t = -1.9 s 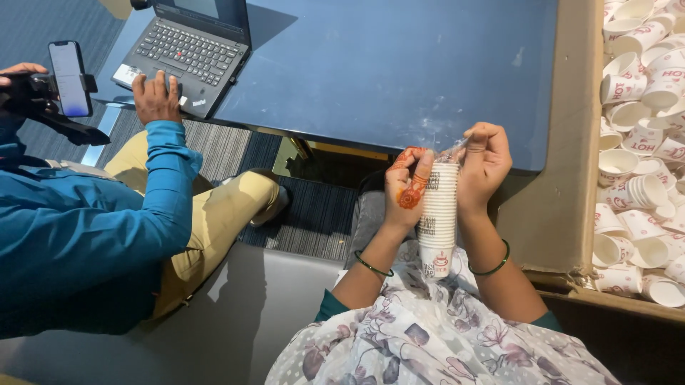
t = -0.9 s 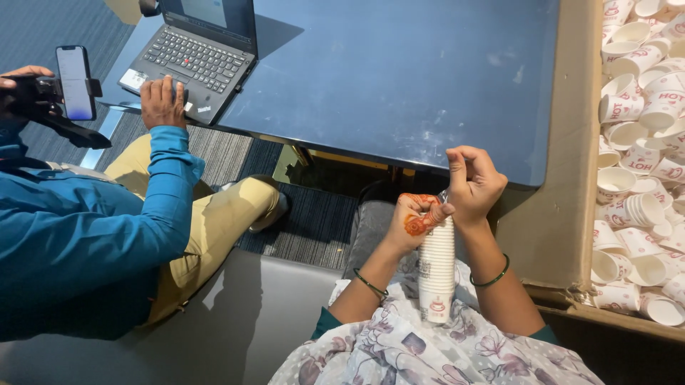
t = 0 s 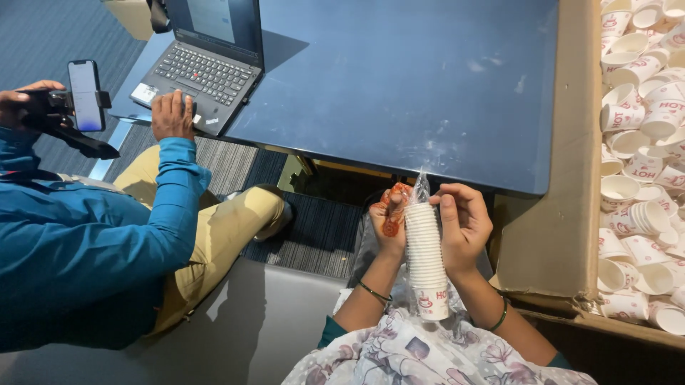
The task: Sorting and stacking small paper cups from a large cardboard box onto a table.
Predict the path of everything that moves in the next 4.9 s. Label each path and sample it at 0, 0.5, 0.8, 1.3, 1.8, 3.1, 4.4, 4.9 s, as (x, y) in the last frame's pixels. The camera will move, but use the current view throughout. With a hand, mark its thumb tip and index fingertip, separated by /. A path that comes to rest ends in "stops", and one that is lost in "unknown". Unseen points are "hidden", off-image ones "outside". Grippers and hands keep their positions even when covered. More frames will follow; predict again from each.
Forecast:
plastic-wrapped stack of paper cups: (426, 260) (422, 275) (416, 277) (439, 276) (441, 243) (471, 101) stops
left hand: (400, 196)/(408, 207) (410, 204)/(416, 220) (418, 198)/(429, 219) (463, 228)/(449, 210) (419, 191)/(412, 182) (419, 197)/(422, 187) (603, 236)/(599, 209) (634, 245)/(645, 225)
right hand: (447, 197)/(445, 189) (440, 203)/(446, 186) (447, 202)/(447, 188) (469, 190)/(462, 185) (453, 200)/(477, 169) (454, 141)/(487, 120) (608, 218)/(615, 207) (664, 230)/(656, 214)

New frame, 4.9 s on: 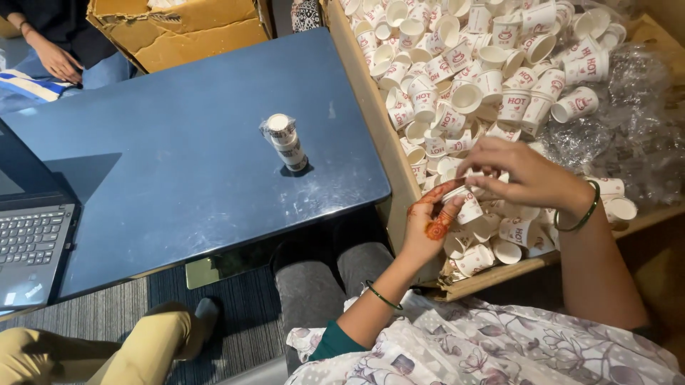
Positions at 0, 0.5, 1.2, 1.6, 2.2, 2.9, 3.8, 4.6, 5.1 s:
unwrapped stack of paper cups: (462, 204) (450, 179) (464, 184) (483, 193) (466, 188) (484, 197) (471, 185) (472, 190) (459, 180)
white paper cup with red print: hidden hidden hidden (502, 155) (509, 183) hidden hidden hidden hidden
left hand: (463, 200)/(463, 180) (445, 181)/(447, 172) (450, 181)/(453, 165) (472, 186)/(482, 175) (461, 188)/(462, 174) (478, 198)/(483, 176) (460, 185)/(464, 170) (473, 193)/(471, 175) (454, 188)/(453, 169)
right hand: (472, 181)/(463, 171) (483, 146)/(480, 132) (483, 169)/(483, 168) (510, 138)/(505, 138) (502, 192)/(478, 159) (490, 145)/(489, 128) (493, 187)/(481, 160) (512, 165)/(502, 153) (480, 168)/(465, 139)

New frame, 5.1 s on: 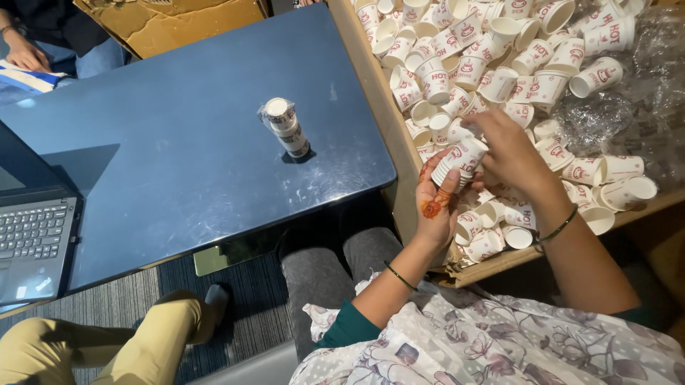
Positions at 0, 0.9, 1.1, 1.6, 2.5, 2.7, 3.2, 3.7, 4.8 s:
unwrapped stack of paper cups: (459, 163) (468, 161) (466, 160) (470, 164) (469, 162) (469, 164) (472, 158) (476, 172) (492, 147)
white paper cup with red print: (497, 86) (494, 83) (507, 85) (484, 155) hidden hidden hidden hidden hidden
short stack of paper cups: (546, 89) (546, 89) (546, 89) (546, 89) (526, 126) (515, 130) (491, 146) hidden hidden
left hand: (454, 171)/(453, 151) (465, 174)/(462, 150) (465, 173)/(461, 149) (464, 173)/(458, 156) (466, 172)/(459, 150) (467, 173)/(460, 151) (462, 173)/(458, 152) (474, 177)/(474, 157) (477, 139)/(499, 134)
right hand: (481, 149)/(465, 119) (489, 120)/(485, 103) (510, 133)/(499, 113) (542, 167)/(533, 175) (548, 110)/(521, 113) (535, 109)/(503, 120) (507, 128)/(493, 144) (516, 139)/(534, 135) (540, 142)/(538, 135)

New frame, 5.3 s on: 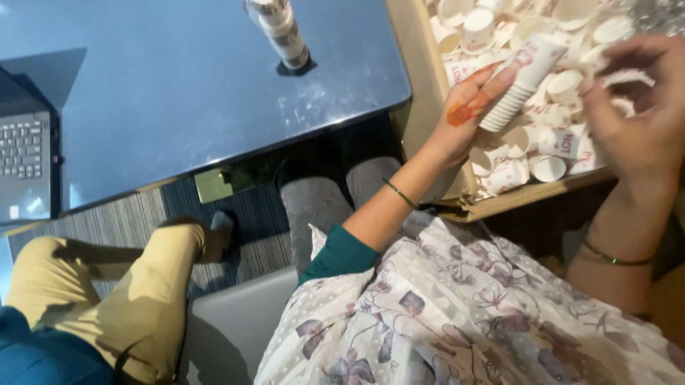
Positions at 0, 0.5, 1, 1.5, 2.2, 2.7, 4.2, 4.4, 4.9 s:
unwrapped stack of paper cups: (521, 82) (531, 90) (545, 102) (550, 103) (564, 109) (570, 122) (558, 114) (551, 114) (563, 124)
left hand: (513, 75)/(533, 74) (514, 78)/(533, 70) (530, 93)/(543, 87) (558, 114)/(552, 88) (571, 129)/(561, 85) (572, 145)/(566, 102) (565, 139)/(547, 90) (561, 131)/(545, 93) (560, 139)/(555, 101)
right hand: (579, 89)/(590, 70) (516, 152)/(534, 132) (627, 51)/(648, 49) (618, 95)/(634, 75) (644, 89)/(679, 80) (621, 124)/(637, 68) (608, 112)/(607, 92) (582, 139)/(596, 105) (667, 97)/outside

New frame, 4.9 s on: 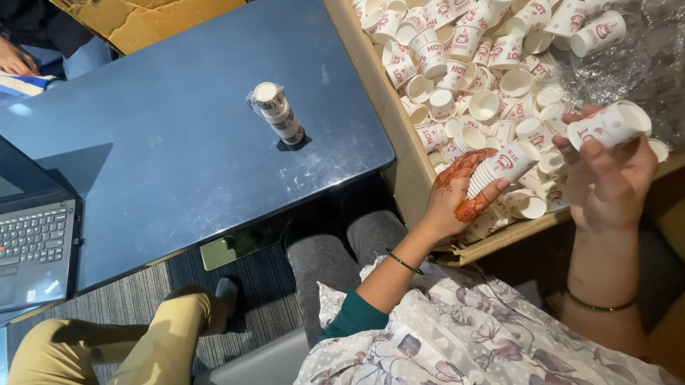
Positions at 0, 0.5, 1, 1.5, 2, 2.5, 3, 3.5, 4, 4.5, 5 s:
unwrapped stack of paper cups: (502, 170) (503, 166) (496, 162) (500, 161) (502, 167) (493, 159) (494, 161) (495, 159) (500, 159) stops
white paper cup with red print: (608, 126) (517, 154) hidden hidden hidden hidden hidden hidden hidden hidden hidden
left hand: (502, 182)/(493, 153) (501, 182)/(490, 148) (494, 172)/(483, 148) (498, 174)/(487, 149) (505, 182)/(493, 152) (490, 170)/(481, 141) (496, 172)/(485, 141) (492, 170)/(486, 140) (494, 174)/(485, 137) (494, 176)/(488, 144) (495, 175)/(488, 145)
right hand: (566, 146)/(586, 118) (513, 165)/(501, 142) (525, 172)/(533, 153) (525, 176)/(529, 159) (548, 152)/(547, 150) (515, 158)/(520, 131) (543, 129)/(545, 119) (523, 154)/(533, 124) (548, 119)/(537, 118) (558, 125)/(566, 114) (522, 162)/(518, 122)

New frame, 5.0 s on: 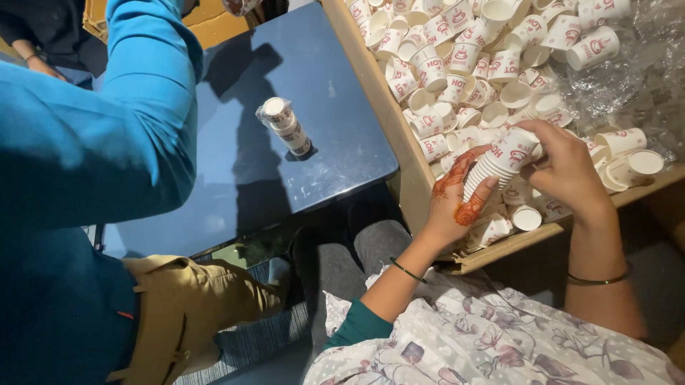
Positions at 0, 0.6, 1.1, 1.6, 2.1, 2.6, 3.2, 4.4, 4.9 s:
unwrapped stack of paper cups: (500, 166) (504, 166) (498, 158) (495, 162) (484, 155) (509, 162) (503, 151) (467, 138) (479, 138)
white paper cup with red print: hidden hidden hidden hidden hidden (564, 111) (522, 126) hidden hidden
left hand: (495, 179)/(488, 149) (498, 182)/(491, 149) (491, 174)/(485, 138) (492, 173)/(485, 138) (477, 170)/(467, 135) (498, 176)/(493, 143) (491, 171)/(485, 138) (453, 163)/(458, 132) (460, 157)/(465, 130)
right hand: (524, 165)/(519, 125) (537, 140)/(507, 132) (514, 172)/(536, 148) (554, 115)/(555, 106) (503, 162)/(498, 139) (596, 97)/(572, 86) (519, 117)/(518, 95) (501, 150)/(502, 119) (547, 100)/(553, 62)

